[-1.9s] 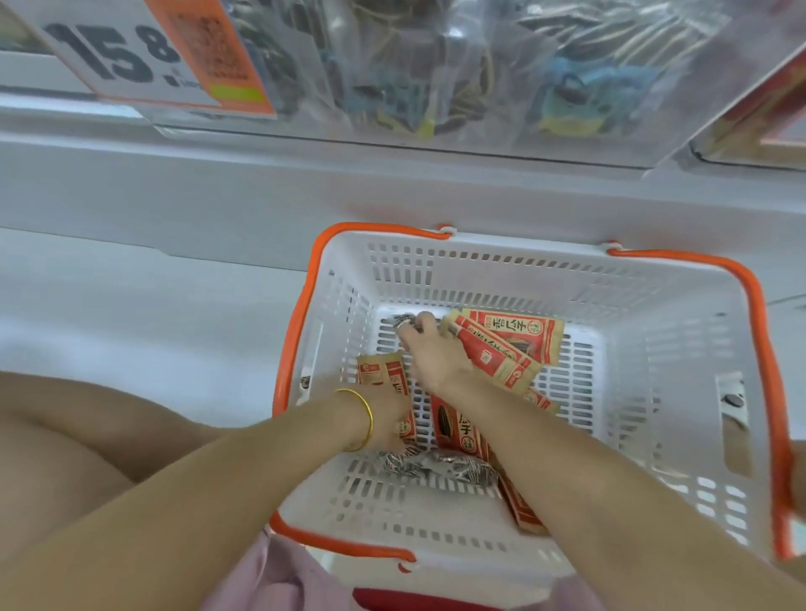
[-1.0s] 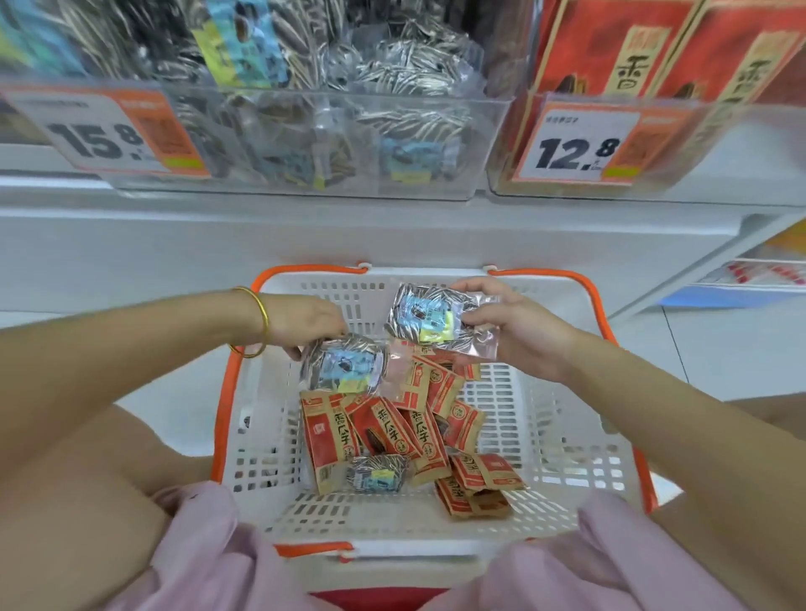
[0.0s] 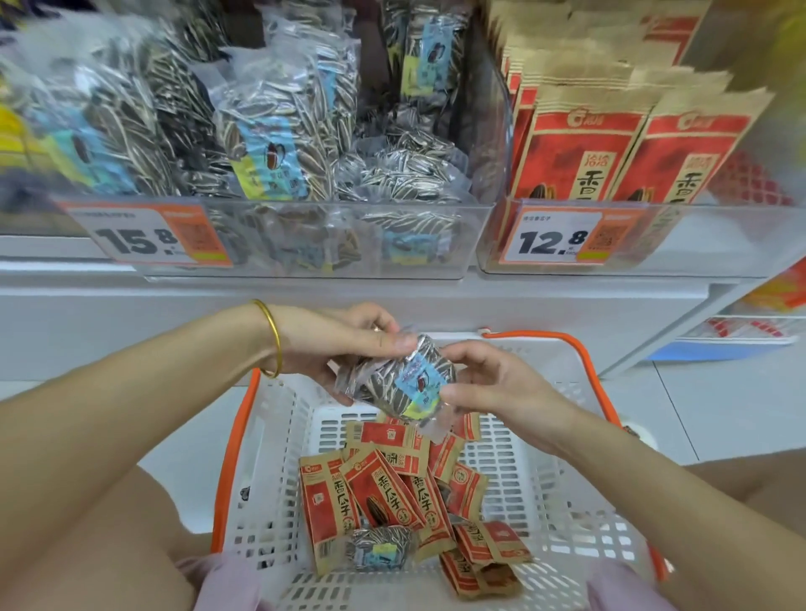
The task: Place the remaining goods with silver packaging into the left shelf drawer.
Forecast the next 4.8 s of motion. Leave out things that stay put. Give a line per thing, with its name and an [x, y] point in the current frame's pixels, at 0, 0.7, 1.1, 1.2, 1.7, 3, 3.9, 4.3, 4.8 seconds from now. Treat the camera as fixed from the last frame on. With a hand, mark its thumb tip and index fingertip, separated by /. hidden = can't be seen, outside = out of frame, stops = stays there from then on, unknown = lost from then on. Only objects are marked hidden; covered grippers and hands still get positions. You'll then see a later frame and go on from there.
silver sunflower seed packet with blue label: [416, 382] [449, 169] [413, 27] [414, 27] [405, 64] [415, 71] [422, 59] [409, 72] [425, 98]
silver sunflower seed packet with blue label: [360, 378] [380, 140] outside outside [386, 6] hidden hidden hidden hidden
left hand: [421, 353]/[405, 352] [455, 138]/[407, 48] [438, 33]/outside [401, 36]/outside [282, 36]/[314, 32] [297, 73]/[314, 71] [301, 77]/[319, 81] stops
right hand: [433, 401]/[431, 365] [433, 234]/[406, 54] [400, 106]/outside [397, 91]/outside [383, 111]/outside [399, 86]/outside [404, 89]/[438, 8] [389, 70]/outside [422, 114]/[433, 31]

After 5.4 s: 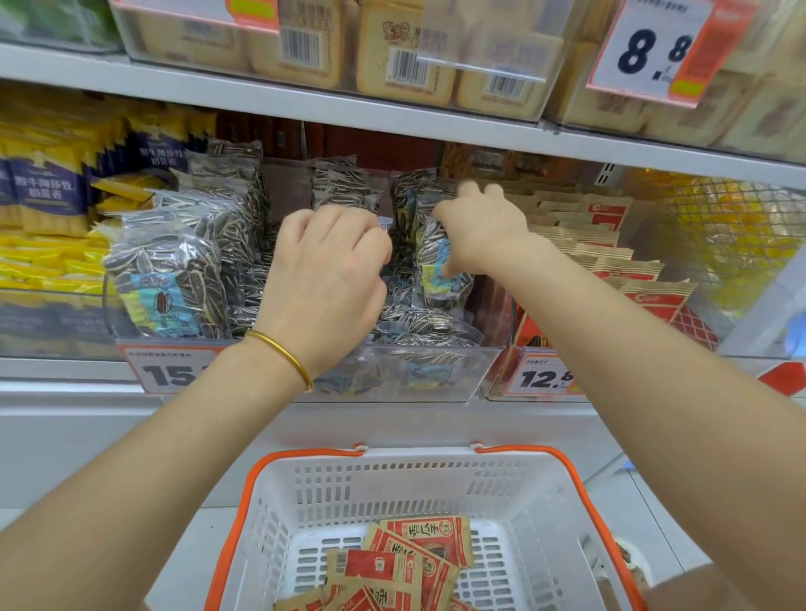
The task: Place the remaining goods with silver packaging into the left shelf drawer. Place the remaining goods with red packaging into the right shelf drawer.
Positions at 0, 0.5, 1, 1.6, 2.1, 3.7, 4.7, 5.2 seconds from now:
silver sunflower seed packet with blue label: [437, 258] [441, 261] [458, 309] [458, 309] [458, 309] hidden hidden hidden
silver sunflower seed packet with blue label: hidden hidden outside outside [462, 546] [454, 290] [448, 268] [448, 268]
left hand: [357, 265]/[368, 262] [375, 272]/[384, 264] [362, 545]/[356, 547] [370, 567]/[376, 552] [425, 543]/[406, 521] [392, 337]/[385, 333] [422, 468]/[423, 465] unknown
right hand: [446, 267]/[445, 218] [480, 237]/[457, 185] [429, 557]/[419, 549] outside [458, 531]/[441, 499] [449, 278]/[433, 226] [475, 409]/[456, 394] unknown

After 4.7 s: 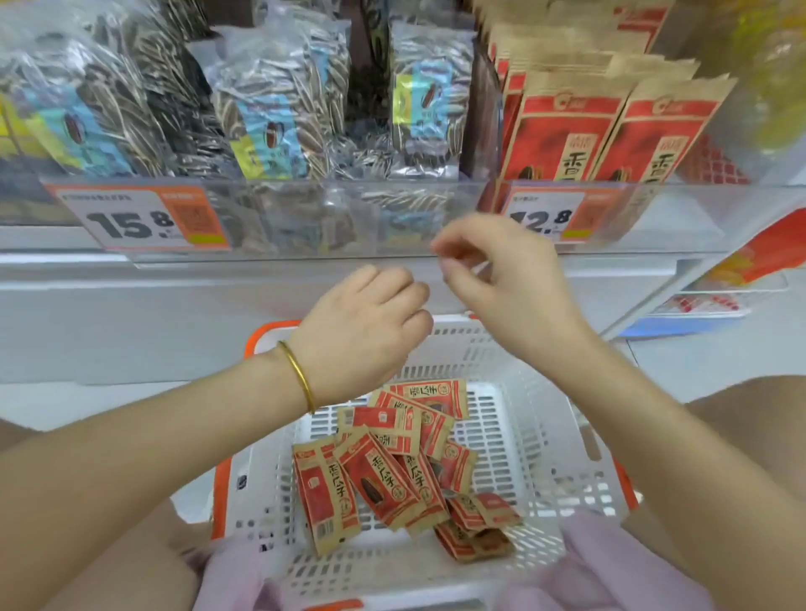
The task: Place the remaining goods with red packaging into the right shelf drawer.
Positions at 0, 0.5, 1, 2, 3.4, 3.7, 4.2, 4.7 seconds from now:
bunch of red sunflower seed packets: [479, 525] [495, 517] [506, 512] [528, 373] [689, 62] [675, 71] [666, 60] hidden

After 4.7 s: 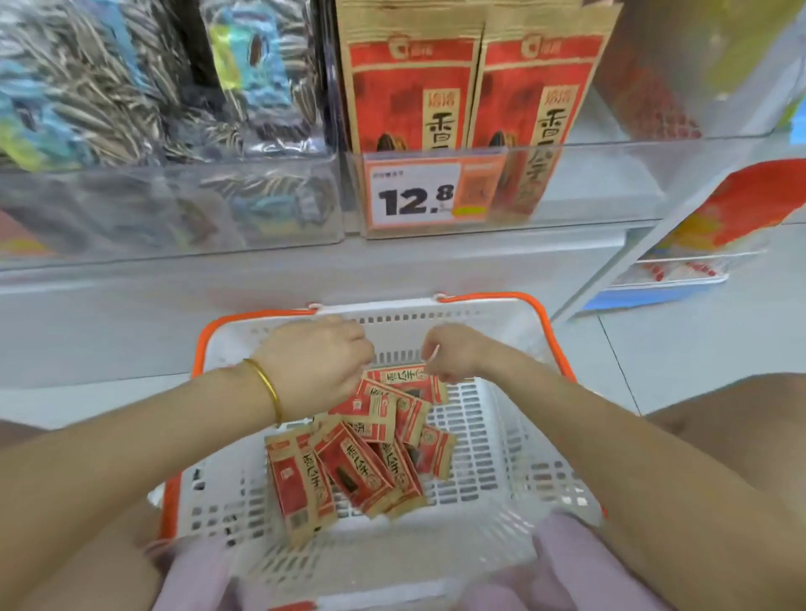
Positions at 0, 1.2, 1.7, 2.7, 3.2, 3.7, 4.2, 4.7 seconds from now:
bunch of red sunflower seed packets: [405, 394] [376, 404] [417, 373] [402, 359] [429, 358] outside [568, 63] [572, 50]
left hand: [362, 367]/[353, 368] [345, 387]/[341, 380] [369, 352]/[353, 373] [370, 341]/[354, 326] [443, 355]/[415, 317] outside outside outside
right hand: [427, 370]/[430, 364] [380, 427]/[391, 409] [416, 374]/[426, 363] [452, 301]/[399, 332] [435, 327]/[432, 326] [803, 33]/[742, 60] [543, 81]/[569, 46] [551, 91]/[586, 26]

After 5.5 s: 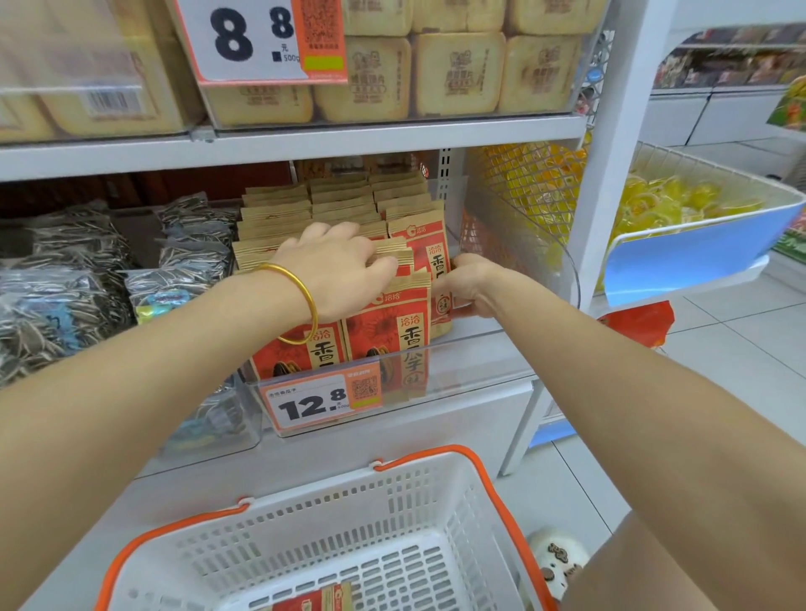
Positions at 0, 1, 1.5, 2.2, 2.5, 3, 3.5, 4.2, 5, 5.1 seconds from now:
bunch of red sunflower seed packets: [426, 262] [454, 339] stops
bunch of red sunflower seed packets: [315, 601] [315, 601] [315, 601] outside outside outside outside outside outside outside
left hand: [393, 252]/[379, 244] [343, 421]/[362, 402] outside/[266, 600] outside/[258, 606] outside outside outside/[291, 571] outside/[327, 562] [294, 562]/[323, 539] [293, 562]/[316, 527]
right hand: [415, 296]/[422, 281] [442, 304]/[448, 275] outside/[369, 578] outside outside outside outside [349, 526]/[355, 537] [335, 563]/[317, 561] [361, 539]/[321, 538]

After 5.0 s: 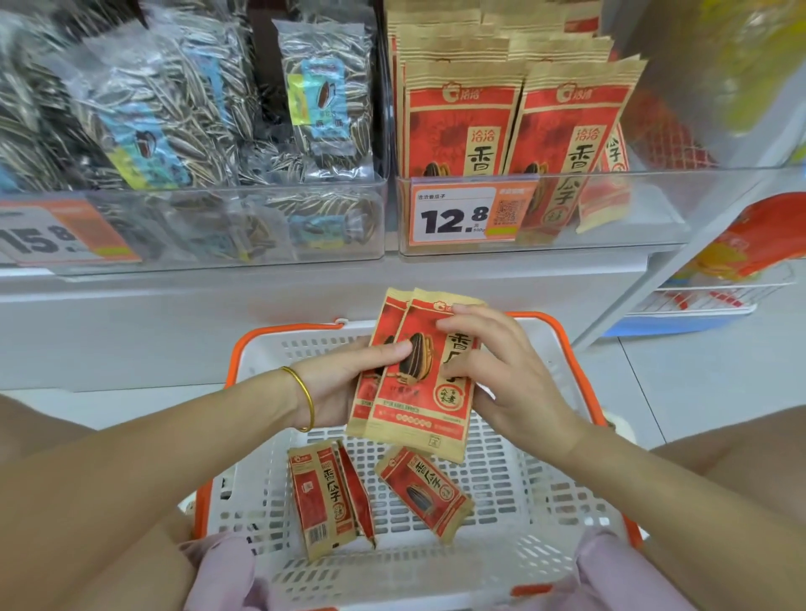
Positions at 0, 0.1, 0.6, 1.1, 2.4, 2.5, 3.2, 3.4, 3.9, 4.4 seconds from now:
bunch of red sunflower seed packets: [419, 372] [417, 368] [577, 345] [645, 95] [588, 112] [587, 121] [593, 126] [591, 121] [631, 137] [641, 168]
left hand: [425, 353]/[432, 351] [417, 356]/[425, 342] [592, 311]/[573, 293] [612, 25]/[578, 26] [603, 28]/[565, 45] [601, 28]/[564, 45] [603, 24]/[565, 42] [605, 24]/[564, 40] [560, 187]/[563, 179] [341, 405]/[351, 401]
right hand: [451, 367]/[440, 359] [477, 353]/[442, 344] [570, 334]/[546, 300] [629, 69]/[625, 93] [572, 169]/[603, 91] [569, 183]/[592, 107] [589, 137]/[591, 102] [583, 137]/[580, 114] [682, 114]/[727, 41] [438, 448]/[443, 432]

